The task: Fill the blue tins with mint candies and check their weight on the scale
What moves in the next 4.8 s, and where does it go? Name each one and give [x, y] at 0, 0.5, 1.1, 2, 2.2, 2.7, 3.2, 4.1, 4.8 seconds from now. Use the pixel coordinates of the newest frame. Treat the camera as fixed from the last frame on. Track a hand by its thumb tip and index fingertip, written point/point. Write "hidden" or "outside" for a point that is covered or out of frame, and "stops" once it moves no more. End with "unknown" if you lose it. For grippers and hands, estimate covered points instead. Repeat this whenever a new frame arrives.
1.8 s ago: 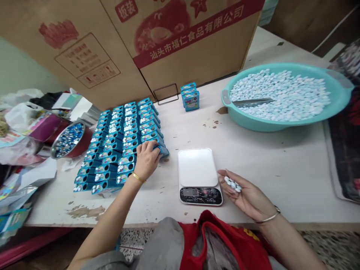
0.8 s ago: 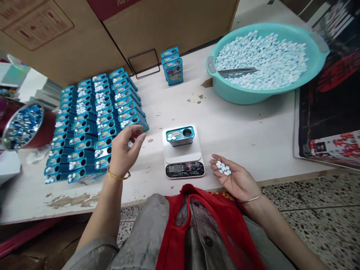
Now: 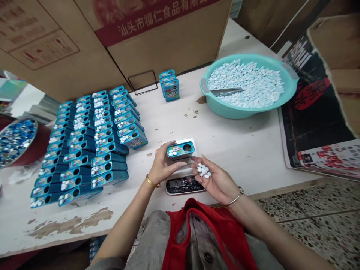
handful of mint candies: [204, 171] [200, 162] [198, 162] [211, 162] [217, 166] [222, 183] [227, 190] [217, 175] [229, 197]
left hand: [185, 164]/[176, 143] [184, 155]/[193, 149] [182, 157]/[193, 155] [185, 156]/[178, 146] [185, 160]/[177, 144] [223, 198]/[225, 193] [229, 201]/[226, 195] [192, 155]/[195, 151] [226, 198]/[226, 193]
right hand: [201, 157]/[195, 159] [204, 146]/[198, 148] [194, 149]/[194, 149] [209, 152]/[205, 151] [215, 157]/[209, 154] [219, 177]/[212, 170] [223, 183]/[217, 174] [214, 167]/[210, 162] [220, 184]/[213, 179]

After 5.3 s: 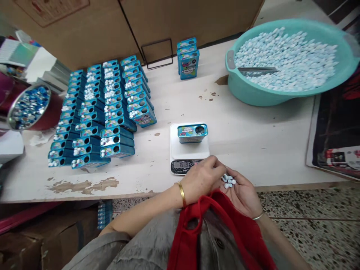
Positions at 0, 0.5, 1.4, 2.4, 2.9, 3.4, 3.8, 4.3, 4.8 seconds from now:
blue mint tin: [192, 133] [192, 133] [192, 133] [183, 68] [188, 70] stops
blue mint tin: [143, 116] [143, 116] [143, 116] [143, 116] [139, 112] [188, 130] [194, 132] stops
handful of mint candies: [228, 181] [224, 161] [234, 166] [231, 153] [221, 158] [228, 168] [230, 171] [232, 178] [225, 169]
left hand: [221, 176]/[223, 176] [204, 128]/[206, 129] [166, 125]/[164, 128] [183, 71]/[184, 61] [148, 114]/[143, 109] [189, 132]/[186, 133] [220, 162]/[220, 153] [231, 180]/[229, 178] [218, 168]/[222, 168]
right hand: [223, 168]/[220, 162] [221, 153]/[214, 146] [230, 156]/[225, 152] [231, 139]/[218, 141] [217, 147]/[209, 147] [224, 158]/[217, 156] [227, 160]/[223, 158] [225, 167]/[217, 162] [216, 157]/[215, 153]

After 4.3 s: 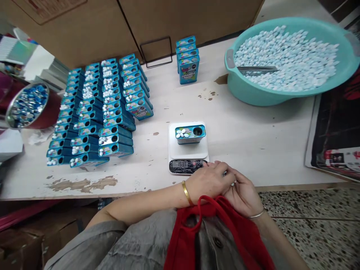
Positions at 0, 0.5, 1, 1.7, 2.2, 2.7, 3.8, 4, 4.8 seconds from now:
blue mint tin: [190, 134] [190, 134] [190, 134] [190, 134] [190, 134] [190, 134] [193, 127] [188, 121] [190, 73]
blue mint tin: [139, 109] [139, 109] [139, 109] [139, 109] [139, 109] [139, 109] [139, 109] [139, 109] [138, 98]
handful of mint candies: [229, 178] [223, 169] [222, 161] [232, 163] [223, 163] [218, 166] [220, 158] [219, 159] [221, 156]
left hand: [228, 180]/[227, 178] [216, 168]/[220, 168] [199, 129]/[205, 128] [191, 126]/[199, 123] [202, 132]/[212, 130] [183, 151]/[178, 127] [197, 144]/[203, 123] [190, 121]/[193, 106] [151, 99]/[144, 92]
right hand: [223, 167]/[215, 162] [215, 157]/[214, 153] [219, 152]/[215, 148] [230, 154]/[226, 149] [221, 153]/[215, 150] [213, 156]/[209, 154] [216, 150]/[212, 149] [213, 147]/[211, 147] [213, 149]/[212, 145]

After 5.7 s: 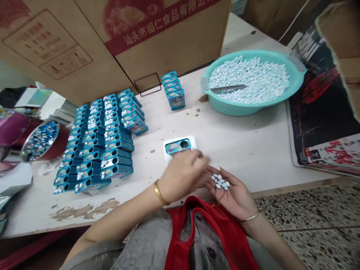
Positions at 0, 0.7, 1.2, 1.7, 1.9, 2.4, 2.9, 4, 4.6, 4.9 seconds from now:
blue mint tin: [178, 147] [178, 147] [178, 147] [178, 147] [178, 147] [178, 147] [177, 141] [177, 106] stops
blue mint tin: [136, 125] [136, 125] [136, 125] [136, 125] [136, 125] [136, 125] [136, 125] [137, 126] [177, 149] [177, 149]
handful of mint candies: [220, 181] [223, 190] [212, 179] [213, 176] [221, 181] [228, 199] [213, 184] [213, 180] [220, 185] [227, 195]
left hand: [208, 172]/[206, 160] [219, 189]/[221, 188] [184, 147]/[188, 145] [184, 142]/[186, 139] [211, 176]/[212, 174] [225, 194]/[224, 192] [180, 141]/[179, 131] [141, 128]/[140, 129] [201, 165]/[199, 156] [223, 193]/[220, 190]
right hand: [217, 171]/[210, 167] [212, 177]/[210, 173] [208, 171]/[202, 168] [210, 167]/[204, 165] [216, 167]/[209, 164] [217, 182]/[211, 176] [207, 172]/[202, 171] [206, 171]/[201, 167] [216, 173]/[209, 170] [218, 177]/[213, 176]

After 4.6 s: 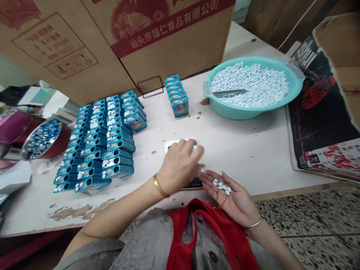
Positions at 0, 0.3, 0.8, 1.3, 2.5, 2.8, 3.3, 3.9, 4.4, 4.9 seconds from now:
handful of mint candies: [222, 187] [229, 197] [222, 195] [214, 175] [210, 169] [202, 159] [216, 167] [224, 166] [209, 173] [210, 172]
left hand: [203, 166]/[201, 157] [225, 194]/[222, 192] [216, 190]/[217, 187] [191, 150]/[192, 148] [209, 170]/[211, 171] [186, 147]/[188, 147] [165, 136]/[166, 130] [166, 140]/[169, 135] [178, 167]/[172, 147] [191, 159]/[190, 141]
right hand: [218, 174]/[211, 172] [219, 179]/[214, 178] [212, 181]/[211, 181] [211, 159]/[200, 158] [218, 164]/[209, 162] [213, 152]/[203, 150] [217, 166]/[213, 158] [225, 162]/[224, 166] [209, 165]/[206, 166] [211, 163]/[206, 166]

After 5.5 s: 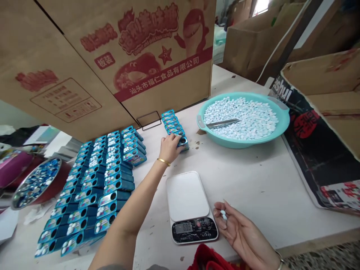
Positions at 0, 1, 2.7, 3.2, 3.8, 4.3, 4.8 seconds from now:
blue mint tin: [135, 157] [189, 189] [187, 190] [187, 192] [187, 192] [187, 192] [188, 186]
handful of mint candies: hidden hidden hidden hidden [261, 118] [220, 178] [216, 183]
left hand: [184, 146]/[183, 138] [189, 191]/[186, 191] [202, 215]/[200, 193] [149, 198]/[149, 191] [157, 201]/[160, 196] [163, 206]/[167, 201] [189, 192]/[186, 176]
right hand: [222, 203]/[218, 205] [226, 223]/[222, 219] unknown

